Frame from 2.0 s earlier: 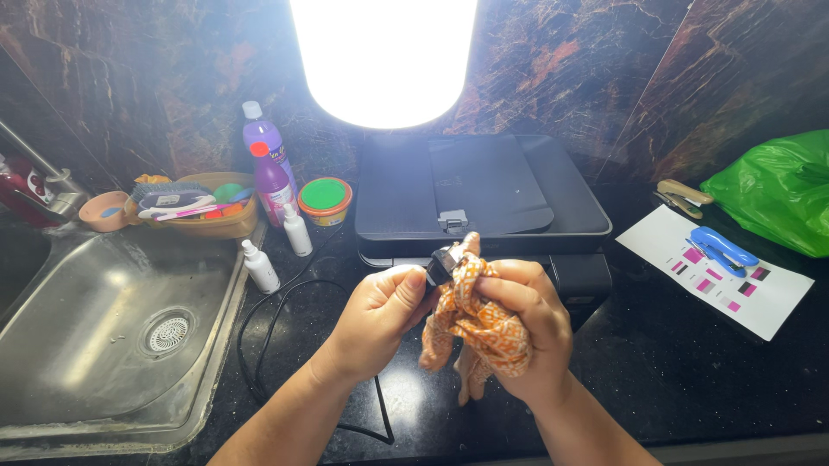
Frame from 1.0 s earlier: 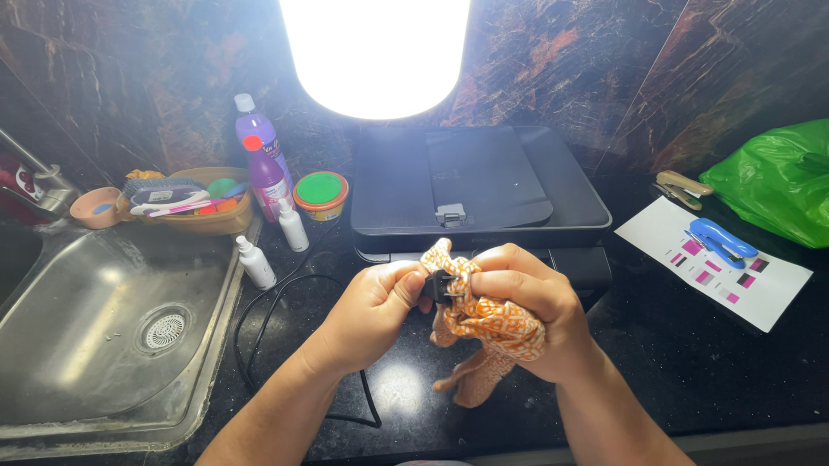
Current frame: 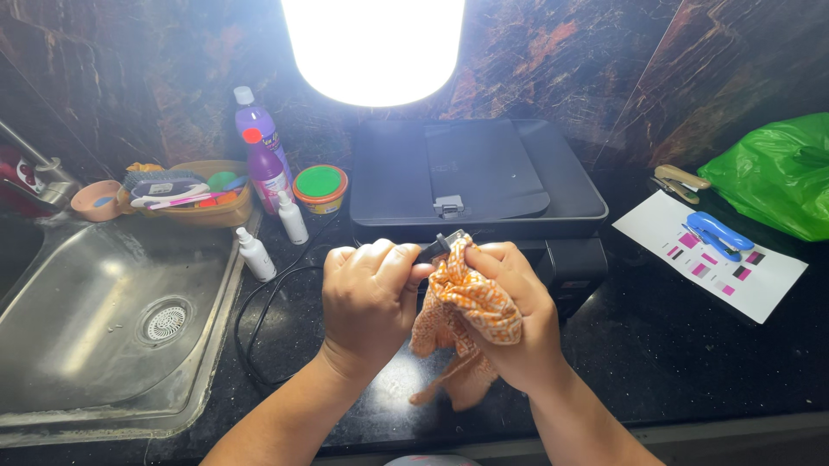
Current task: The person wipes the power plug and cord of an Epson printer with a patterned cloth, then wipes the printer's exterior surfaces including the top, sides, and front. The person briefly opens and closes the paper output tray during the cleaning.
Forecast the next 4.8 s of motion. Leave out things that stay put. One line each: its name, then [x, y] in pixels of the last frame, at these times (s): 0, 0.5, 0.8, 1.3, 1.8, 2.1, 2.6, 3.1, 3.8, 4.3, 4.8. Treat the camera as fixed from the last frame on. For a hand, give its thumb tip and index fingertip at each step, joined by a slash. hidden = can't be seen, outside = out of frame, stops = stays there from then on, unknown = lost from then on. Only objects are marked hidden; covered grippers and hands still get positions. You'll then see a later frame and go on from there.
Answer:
orange patterned cloth: [466, 311] [468, 300] [472, 309] [527, 283] [515, 302] [531, 292] [479, 311] [506, 311] [430, 325] [379, 355] [387, 354]
black power plug and cord: [435, 249] [432, 249] [441, 252] [451, 283] [452, 290] [440, 271] [432, 286] [359, 285] [232, 283] stops
left hand: [428, 262]/[417, 252] [421, 255]/[418, 263] [428, 260]/[433, 285] [435, 282]/[430, 307] [439, 287]/[427, 302] [421, 270]/[413, 297] [422, 280]/[413, 316] [344, 294]/[344, 308] [332, 313]/[331, 272] [345, 312]/[343, 304] [333, 300]/[330, 296]
right hand: [447, 309]/[461, 248] [440, 304]/[462, 261] [449, 309]/[473, 269] [524, 304]/[503, 256] [502, 317]/[484, 286] [515, 307]/[496, 254] [462, 309]/[463, 277] [498, 290]/[505, 270] [418, 315]/[433, 295] [411, 386]/[426, 330] [453, 375]/[462, 359]

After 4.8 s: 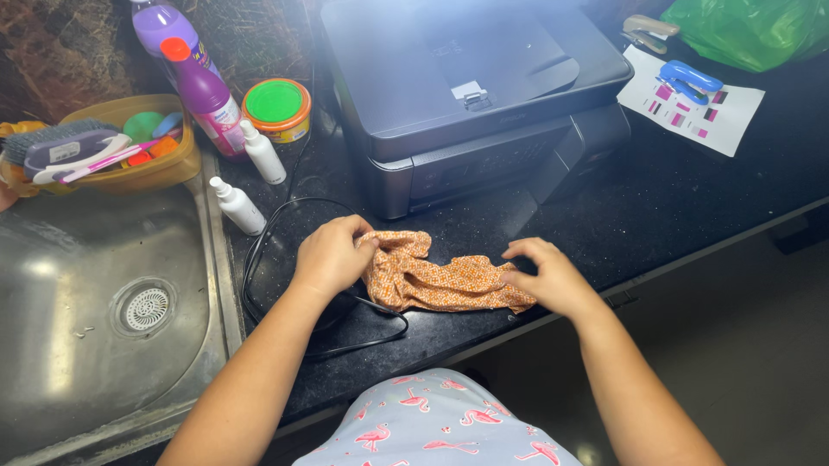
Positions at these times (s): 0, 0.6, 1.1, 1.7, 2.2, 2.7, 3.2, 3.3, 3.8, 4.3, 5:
orange patterned cloth: [443, 278] [443, 246] [456, 220] [486, 203] [490, 208] [500, 213] [552, 183] [579, 182] [604, 181] [580, 193] [579, 189]
left hand: [376, 240]/[366, 238] [447, 222]/[446, 213] [403, 180]/[402, 148] [384, 173]/[396, 129] [383, 175]/[392, 128] [391, 173]/[393, 128] [395, 175]/[385, 128] [398, 179]/[382, 133] [413, 191]/[399, 153] [422, 208]/[412, 173] [418, 216]/[411, 186]
right hand: [507, 279]/[510, 262] [484, 216]/[479, 212] [507, 165]/[525, 158] [549, 127]/[568, 110] [535, 133]/[537, 119] [519, 152]/[510, 138] [619, 120]/[612, 109] [643, 111]/[638, 98] [626, 124]/[617, 114] [615, 163]/[607, 152] [605, 165]/[602, 154]

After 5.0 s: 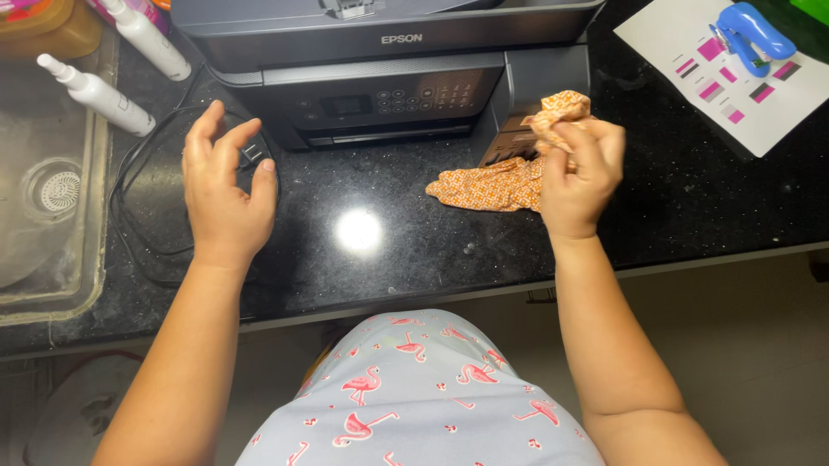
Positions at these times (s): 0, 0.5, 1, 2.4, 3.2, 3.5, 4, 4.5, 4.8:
orange patterned cloth: [516, 175] [530, 180] [554, 170] [580, 169] stops
black paper output tray: [392, 135] [392, 135] [406, 133] [409, 187] [411, 189] [412, 191] [414, 189] [414, 193] [414, 196]
left hand: [269, 164]/[257, 123] [363, 174]/[371, 170] [381, 128]/[387, 137] [383, 246]/[379, 260] [355, 242]/[362, 242] [359, 247]/[361, 249] [344, 191]/[346, 190] [355, 203]/[356, 206] [356, 206]/[356, 208]
right hand: [563, 150]/[558, 133] [582, 177]/[573, 164] [488, 199]/[484, 188] [485, 198]/[484, 190] [483, 206]/[481, 200] [481, 211]/[479, 207] [479, 198]/[478, 187] [481, 205]/[481, 192] [481, 208]/[480, 196]

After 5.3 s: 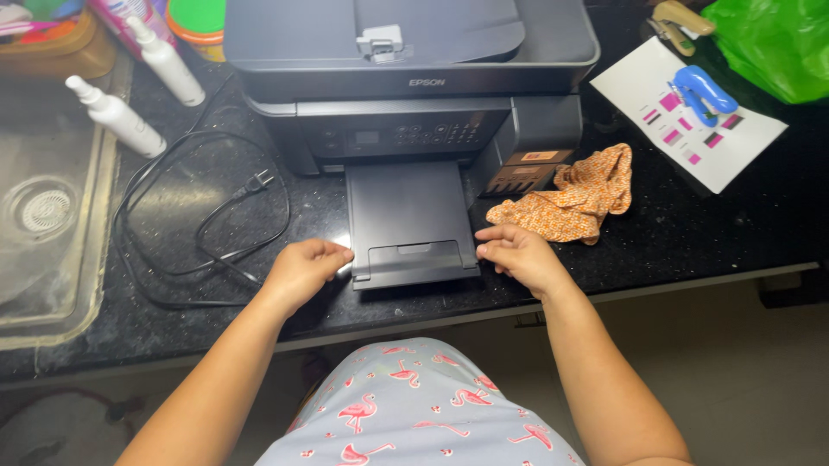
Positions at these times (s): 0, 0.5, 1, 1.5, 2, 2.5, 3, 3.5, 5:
orange patterned cloth: [570, 203] [570, 203] [570, 203] [570, 203] [570, 203] [570, 203] [570, 203] [560, 205] [339, 124]
black paper output tray: [409, 225] [404, 229] [404, 228] [408, 225] [405, 196] [401, 185] [378, 178] stops
left hand: [350, 257]/[345, 256] [348, 268]/[346, 271] [355, 302]/[340, 268] [356, 290]/[344, 268] [350, 223]/[340, 217] [347, 192]/[341, 199] [367, 195]/[361, 181] [355, 230]/[353, 213] [240, 269]/[253, 245]
right hand: [481, 251]/[476, 239] [472, 261]/[471, 252] [467, 294]/[470, 253] [470, 278]/[473, 249] [460, 216]/[470, 216] [435, 218]/[441, 192] [432, 208]/[431, 178] [530, 234]/[554, 205] [361, 154]/[369, 123]

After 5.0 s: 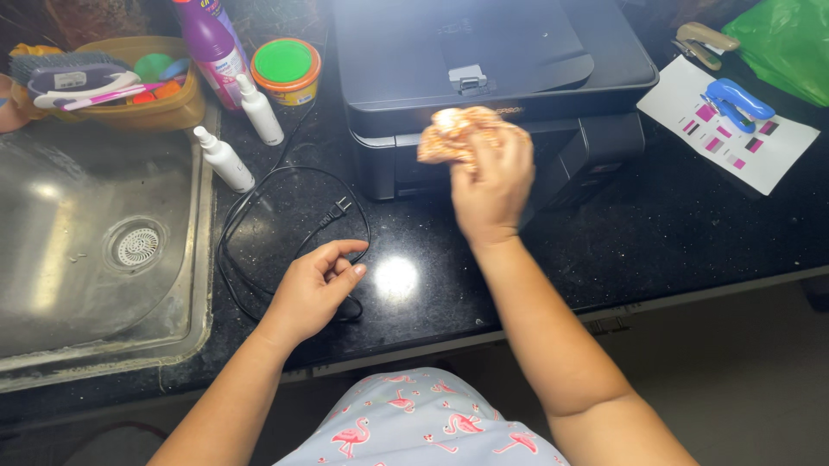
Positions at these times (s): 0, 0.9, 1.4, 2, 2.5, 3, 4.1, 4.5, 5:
orange patterned cloth: [460, 136] [438, 150] [466, 165] [377, 196] [455, 185] [442, 150] [643, 124] [608, 177] [648, 158]
left hand: [363, 271]/[366, 249] [324, 260]/[332, 240] [328, 253]/[337, 232] [315, 252]/[324, 232] [314, 259]/[324, 239] [368, 261]/[377, 239] [522, 230]/[512, 213] [528, 225]/[518, 209] [528, 227]/[515, 211]
right hand: [460, 162]/[471, 134] [432, 178]/[433, 177] [463, 182]/[479, 171] [388, 213]/[385, 204] [461, 201]/[473, 192] [448, 167]/[448, 160] [632, 151]/[627, 137] [580, 201]/[578, 200] [633, 178]/[630, 174]

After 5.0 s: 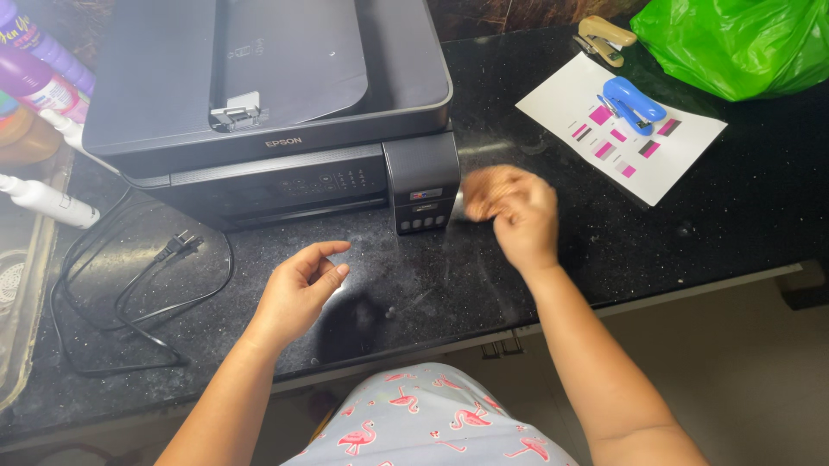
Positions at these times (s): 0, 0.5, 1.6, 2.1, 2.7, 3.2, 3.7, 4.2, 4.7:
orange patterned cloth: [490, 192] [458, 164] [449, 10] outside outside outside outside [454, 24] [471, 128]
black Epson printer: [277, 104] [277, 104] [277, 104] [301, 112] [303, 106] [304, 108] [299, 106] [298, 99] [338, 61]
left hand: [347, 272]/[346, 250] [361, 263]/[359, 240] [358, 159]/[358, 125] [188, 156]/[112, 135] [195, 137]/[115, 119] [195, 136]/[114, 114] [176, 122]/[93, 99] [170, 113]/[94, 83] [438, 155]/[443, 114]
right hand: [500, 208]/[494, 204] [474, 190]/[473, 168] [456, 0]/outside outside outside outside outside [462, 19]/[459, 9] [476, 143]/[494, 101]

